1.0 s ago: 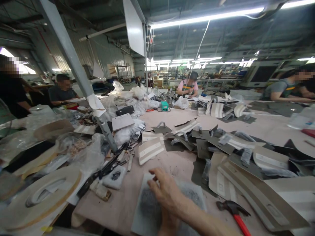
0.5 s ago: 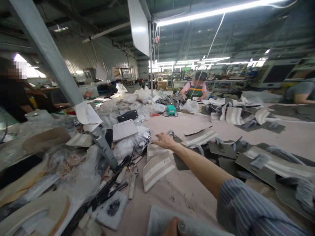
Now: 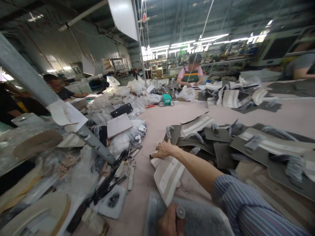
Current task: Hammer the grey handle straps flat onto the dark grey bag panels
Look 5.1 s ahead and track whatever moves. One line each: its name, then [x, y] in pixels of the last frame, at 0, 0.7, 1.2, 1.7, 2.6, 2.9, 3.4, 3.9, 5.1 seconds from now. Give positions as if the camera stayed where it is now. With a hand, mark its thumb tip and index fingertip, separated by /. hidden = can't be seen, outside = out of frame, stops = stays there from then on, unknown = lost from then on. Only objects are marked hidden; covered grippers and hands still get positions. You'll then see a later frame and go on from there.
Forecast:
metal punch tool: [180, 213] [196, 234] [193, 231] [190, 228] [225, 227] [229, 232] [230, 232] outside outside
dark grey bag panel with handle: [168, 176] [195, 194] outside outside outside outside outside outside outside
left hand: [178, 218]/[180, 207] outside/[198, 231] unknown
right hand: [151, 156]/[157, 152] [189, 204]/[188, 179] unknown

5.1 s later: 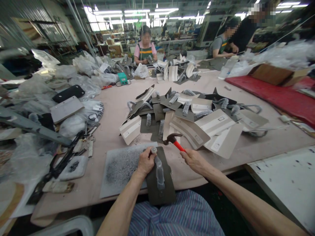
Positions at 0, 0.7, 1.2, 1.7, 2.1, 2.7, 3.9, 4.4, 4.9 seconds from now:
red and black claw hammer: [181, 149] [194, 163] [194, 163] [190, 159] [194, 169] [234, 117] [186, 165] stops
metal punch tool: [154, 151] [138, 139] [151, 143] [153, 147] [155, 147] [156, 149] [139, 152] [138, 151] [137, 150]
dark grey bag panel with handle: [160, 176] [151, 167] [161, 174] [162, 174] [162, 175] [162, 175] hidden hidden hidden
dark grey bag panel with handle: [130, 130] [130, 130] [130, 130] [130, 130] [130, 130] [130, 130] [130, 130] [130, 130] [145, 125]
left hand: [155, 154]/[156, 151] [145, 140]/[141, 139] [156, 145]/[153, 143] [157, 148]/[155, 146] [157, 150]/[158, 149] [157, 152]/[159, 151] [143, 153]/[141, 150] [141, 153]/[142, 151] [140, 153]/[140, 152]
right hand: [181, 152]/[182, 158] [161, 162]/[161, 160] [156, 168]/[159, 165] [187, 162]/[191, 160] [183, 158]/[185, 162] [200, 142]/[198, 139] unknown

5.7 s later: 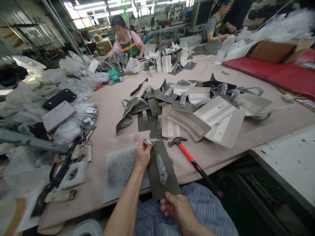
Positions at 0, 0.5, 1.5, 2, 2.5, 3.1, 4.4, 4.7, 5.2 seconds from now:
red and black claw hammer: [192, 162] [191, 157] [173, 140] [178, 144] [191, 158] [191, 158] [191, 158] [189, 155] [175, 150]
metal punch tool: [147, 142] [150, 142] [154, 145] [153, 145] [149, 143] [143, 142] [152, 148] [152, 146] [154, 150]
left hand: [152, 142]/[150, 140] [154, 143]/[153, 142] [155, 148]/[156, 145] [155, 148]/[156, 145] [154, 145]/[152, 143] [149, 142]/[147, 140] [156, 151]/[156, 150] stops
right hand: [164, 190]/[165, 200] [194, 170]/[195, 169] [178, 143]/[182, 148] [182, 151]/[185, 155] [166, 170]/[155, 165] [159, 162]/[160, 151] [170, 159]/[168, 153] [190, 161]/[192, 159] [179, 155]/[184, 159]

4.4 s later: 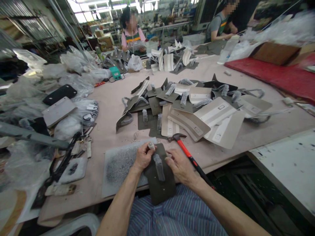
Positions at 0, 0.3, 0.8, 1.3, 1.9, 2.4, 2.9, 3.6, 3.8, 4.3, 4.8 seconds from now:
red and black claw hammer: [191, 158] [187, 154] [174, 149] [176, 152] [192, 159] [192, 159] [192, 159] [192, 159] [192, 159] [192, 159] [189, 151]
metal punch tool: [151, 146] [151, 144] [153, 148] [153, 151] [152, 149] [145, 150] [138, 150] [135, 149] [136, 148] [148, 146] [150, 146]
dark grey bag panel with handle: [160, 173] [160, 173] [160, 174] [160, 177] [160, 176] [136, 147] hidden hidden hidden hidden hidden
dark grey bag panel with handle: [126, 116] [126, 116] [126, 116] [126, 116] [126, 116] [126, 116] [124, 117] [156, 154] [160, 174] stops
right hand: [168, 158]/[167, 152] [188, 160]/[190, 158] [178, 154]/[183, 158] [179, 156]/[184, 161] [160, 170]/[160, 156] [147, 148]/[144, 144] [122, 126]/[122, 117] [148, 125]/[148, 127] [161, 152]/[162, 156] [161, 149]/[163, 153] [188, 151]/[189, 148]

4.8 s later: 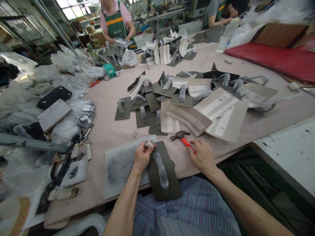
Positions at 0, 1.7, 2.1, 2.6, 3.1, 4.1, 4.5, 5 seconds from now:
red and black claw hammer: [190, 147] [185, 147] [192, 158] [192, 158] [192, 158] [192, 158] [192, 158] [196, 160]
metal punch tool: [149, 145] [153, 149] [152, 148] [130, 134] [146, 142] [149, 142] [149, 143] [153, 144]
left hand: [153, 146]/[152, 144] [155, 152]/[157, 148] [156, 150]/[156, 147] [139, 136]/[134, 133] [151, 143]/[149, 140] [152, 143]/[151, 141] [153, 144]/[152, 142] [155, 147]/[156, 145]
right hand: [189, 147]/[190, 144] [184, 149]/[184, 150] [164, 177]/[158, 175] [158, 159]/[161, 153] [157, 163]/[159, 151] [163, 179]/[157, 171] [167, 173]/[163, 163] [189, 157]/[189, 157]

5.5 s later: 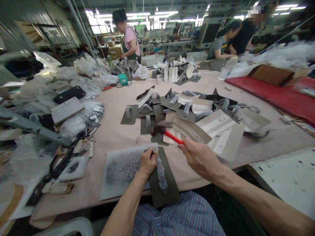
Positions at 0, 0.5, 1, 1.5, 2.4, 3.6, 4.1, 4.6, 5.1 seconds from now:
red and black claw hammer: [176, 140] [180, 151] [196, 167] [196, 167] [196, 167] [196, 167] [196, 167] [192, 164] [170, 149]
metal punch tool: [155, 150] [154, 149] [151, 150] [143, 152] [129, 157] [149, 147] [151, 147] [154, 148] [154, 149]
dark grey bag panel with handle: [162, 176] [162, 175] [161, 174] [107, 174] hidden hidden hidden hidden hidden
dark grey bag panel with beige backing: [191, 130] [191, 130] [191, 130] [191, 130] [180, 128] [161, 173] [161, 173] [161, 175] [160, 176]
right hand: [181, 145]/[184, 150] [183, 157]/[186, 163] [159, 180]/[157, 167] [131, 167]/[126, 157] [186, 128]/[185, 128] [158, 171]/[154, 165] [159, 171]/[156, 165] [191, 168]/[193, 169] [175, 149]/[179, 153]

